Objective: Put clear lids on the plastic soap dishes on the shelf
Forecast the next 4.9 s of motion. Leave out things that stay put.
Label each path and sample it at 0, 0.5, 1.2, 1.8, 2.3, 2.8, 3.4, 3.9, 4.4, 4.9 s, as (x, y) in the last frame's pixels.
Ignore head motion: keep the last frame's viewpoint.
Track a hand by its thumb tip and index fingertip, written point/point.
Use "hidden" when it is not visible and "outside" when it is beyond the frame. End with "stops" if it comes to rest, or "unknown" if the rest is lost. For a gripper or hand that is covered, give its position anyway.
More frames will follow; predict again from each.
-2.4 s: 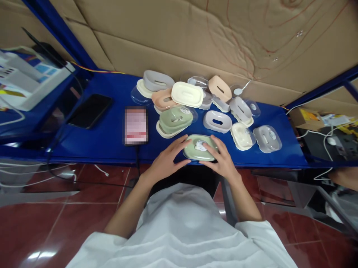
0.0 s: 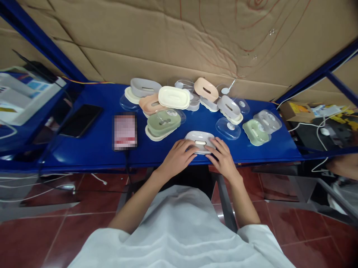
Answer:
lavender oval soap dish: (200, 142) (194, 149) (191, 149) (203, 129) (208, 126) stops
clear lid with sticker: (228, 129) (221, 132) (189, 145) (202, 127) (209, 123) stops
green soap dish: (164, 121) (164, 121) (164, 121) (164, 122) (171, 132) (169, 138) (171, 142) (170, 145) (170, 146) (167, 146)
cream oval tray: (154, 134) (154, 134) (154, 134) (163, 133) (169, 144) (171, 146) (174, 150) hidden hidden hidden
clear lid with sticker: (175, 116) (175, 116) (175, 116) (175, 116) (175, 116) (175, 116) (175, 116) (186, 120) (165, 139) (163, 144)
left hand: (195, 154)/(200, 151) (187, 159)/(189, 153) (187, 159)/(188, 143) (166, 139)/(160, 125) (167, 151)/(164, 137) (167, 152)/(167, 147) (166, 155)/(166, 150) (168, 156)/(165, 152) (168, 156)/(162, 135) (168, 157)/(163, 136)
right hand: (207, 157)/(205, 147) (224, 141)/(226, 132) (200, 162)/(198, 152) (207, 143)/(208, 130) (184, 149)/(178, 139) (181, 148)/(171, 143) (178, 131)/(185, 126) (179, 126)/(187, 120) (185, 148)/(181, 142) (173, 159)/(166, 148)

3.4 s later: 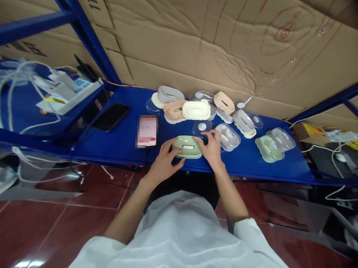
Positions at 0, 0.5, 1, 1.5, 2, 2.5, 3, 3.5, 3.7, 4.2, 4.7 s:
clear lid with sticker: (229, 135) (229, 135) (229, 135) (229, 135) (229, 135) (229, 135) (229, 135) (229, 135) (229, 135) (224, 136) (222, 138)
green soap dish: (187, 147) (188, 149) (189, 150) (187, 150) (190, 151) (212, 154) (300, 128) (290, 131) (286, 133) stops
clear lid with sticker: (201, 128) (206, 128) (191, 143) (187, 148) (191, 149) (214, 152) (302, 125) (292, 129) (288, 131) stops
cream oval tray: (196, 110) (196, 110) (196, 110) (196, 110) (196, 110) (196, 110) (196, 110) (198, 125) (198, 126) (198, 145) (197, 146)
left hand: (182, 158)/(183, 153) (184, 160)/(181, 155) (184, 159)/(182, 138) (184, 161)/(183, 140) (185, 162)/(185, 143) (186, 163)/(186, 143) (190, 152)/(191, 136) (190, 152)/(191, 137) (193, 148)/(195, 135) (188, 156)/(188, 154) (189, 156)/(188, 154)
right hand: (196, 137)/(201, 133) (195, 132)/(204, 127) (202, 154)/(198, 147) (189, 164)/(183, 152) (191, 165)/(190, 149) (214, 167)/(221, 151) (294, 126)/(306, 128) unknown

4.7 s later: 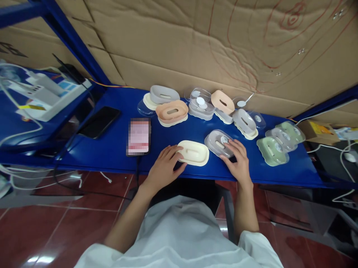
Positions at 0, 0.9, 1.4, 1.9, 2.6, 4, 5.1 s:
lavender oval soap dish: (219, 144) (219, 151) (221, 131) (217, 126) stops
clear lid with sticker: (220, 141) (233, 134) stops
cream oval tray: (193, 153) (186, 147) (182, 144) (179, 138) stops
peach soap dish: (172, 111) (172, 111) (172, 111) (172, 110) (171, 110) (164, 126) (164, 126)
clear lid with sticker: (201, 103) (201, 103) (201, 103) (201, 103) (201, 103) (199, 100) (204, 115)
left hand: (185, 163)/(183, 161) (181, 158)/(182, 154) (177, 156)/(181, 149) (170, 120)/(175, 108) (158, 102)/(163, 101) (154, 108)/(155, 102) (155, 110)/(159, 108)
right hand: (222, 155)/(224, 144) (216, 160)/(217, 151) (232, 143)/(225, 133) (225, 103)/(225, 100) (184, 119)/(174, 107) (205, 109)/(197, 107) (204, 109)/(200, 110)

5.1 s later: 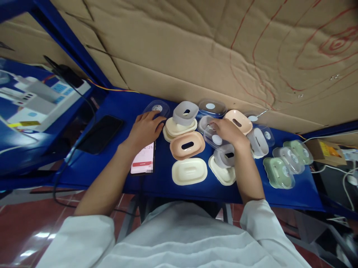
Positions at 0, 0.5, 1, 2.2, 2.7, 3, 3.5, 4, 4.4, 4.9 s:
cream oval tray: (190, 171) (190, 171) (190, 171) (190, 171) (190, 171) (190, 171) (190, 171) (192, 176) (201, 178) (200, 177)
peach soap dish: (238, 122) (238, 122) hidden (234, 118) (244, 122) (250, 126) stops
lavender scalloped soap dish: (208, 126) (208, 125) (212, 113) (207, 115) stops
clear lid with sticker: (215, 136) (207, 153) (207, 153) (207, 153) (207, 153) (207, 153) (207, 153) (207, 153) (208, 156) (230, 146)
left hand: (162, 124)/(165, 119) (161, 124)/(165, 120) (160, 123)/(165, 117) (162, 122)/(171, 115) (162, 124)/(172, 117) (162, 127)/(173, 119) (169, 151)/(174, 146) (186, 190)/(189, 186) (191, 187)/(194, 183) (178, 164)/(181, 162)
right hand: (214, 125)/(209, 125) (209, 136)/(207, 126) (222, 118)/(215, 112) (241, 125)/(233, 124) (229, 133)/(230, 125) (228, 131)/(227, 120) (226, 164)/(206, 156) (210, 182)/(205, 173) (218, 165)/(215, 163) (234, 157)/(234, 157)

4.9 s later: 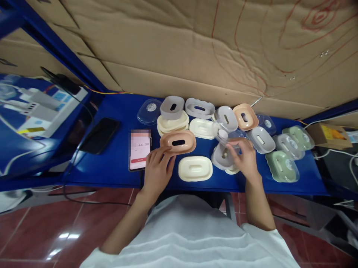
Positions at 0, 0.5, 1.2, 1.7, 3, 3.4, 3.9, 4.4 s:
cream oval tray: (195, 168) (196, 169) (196, 169) (194, 170) (186, 175) hidden hidden hidden
peach soap dish: (178, 142) (179, 144) (179, 144) (179, 144) (186, 166) (189, 165) (189, 159) (190, 164)
clear lid with sticker: (224, 136) (233, 129) (246, 124) hidden (252, 159) (252, 159) (259, 162) (187, 163)
left hand: (173, 157)/(176, 155) (186, 178)/(190, 172) (186, 177)/(190, 174) (187, 181)/(187, 177) (180, 178)/(178, 168) (181, 178)/(184, 169) (183, 172)/(185, 163) (182, 176)/(179, 157)
right hand: (228, 146)/(228, 147) (241, 138)/(242, 139) (249, 124)/(253, 123) unknown

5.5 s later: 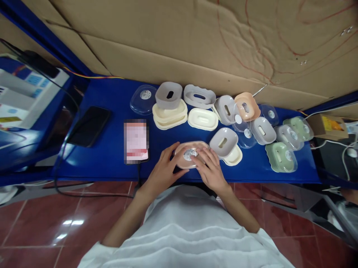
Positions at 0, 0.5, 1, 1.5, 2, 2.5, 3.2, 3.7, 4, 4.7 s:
lavender oval soap dish: (223, 142) (223, 142) (223, 142) (223, 142) (223, 142) (226, 142) (213, 146) (188, 155) (188, 151) (203, 156)
cream oval tray: (234, 156) (234, 156) (234, 156) (234, 156) (234, 156) (234, 156) (234, 156) (229, 149) (221, 152) (205, 164)
peach soap dish: (192, 155) (192, 156) (193, 156) (191, 153) (191, 152) (152, 123) (122, 90) stops
clear lid with sticker: (191, 153) (191, 154) (193, 155) (191, 153) (191, 151) (150, 121) (119, 86) stops
left hand: (186, 168)/(187, 147) (188, 168)/(187, 147) (189, 168)/(189, 148) (184, 166)/(187, 147) (186, 165)/(188, 145) (157, 139)/(141, 115) (134, 109)/(108, 81) (183, 167)/(190, 163) (186, 164)/(190, 160) (194, 168)/(202, 164)
right hand: (197, 167)/(189, 158) (196, 168)/(189, 158) (198, 168)/(195, 160) (202, 165)/(195, 157) (200, 165)/(200, 151) (209, 164)/(212, 152) (214, 165)/(211, 155) (212, 164)/(207, 155) (216, 164)/(216, 153) (210, 170)/(208, 158)

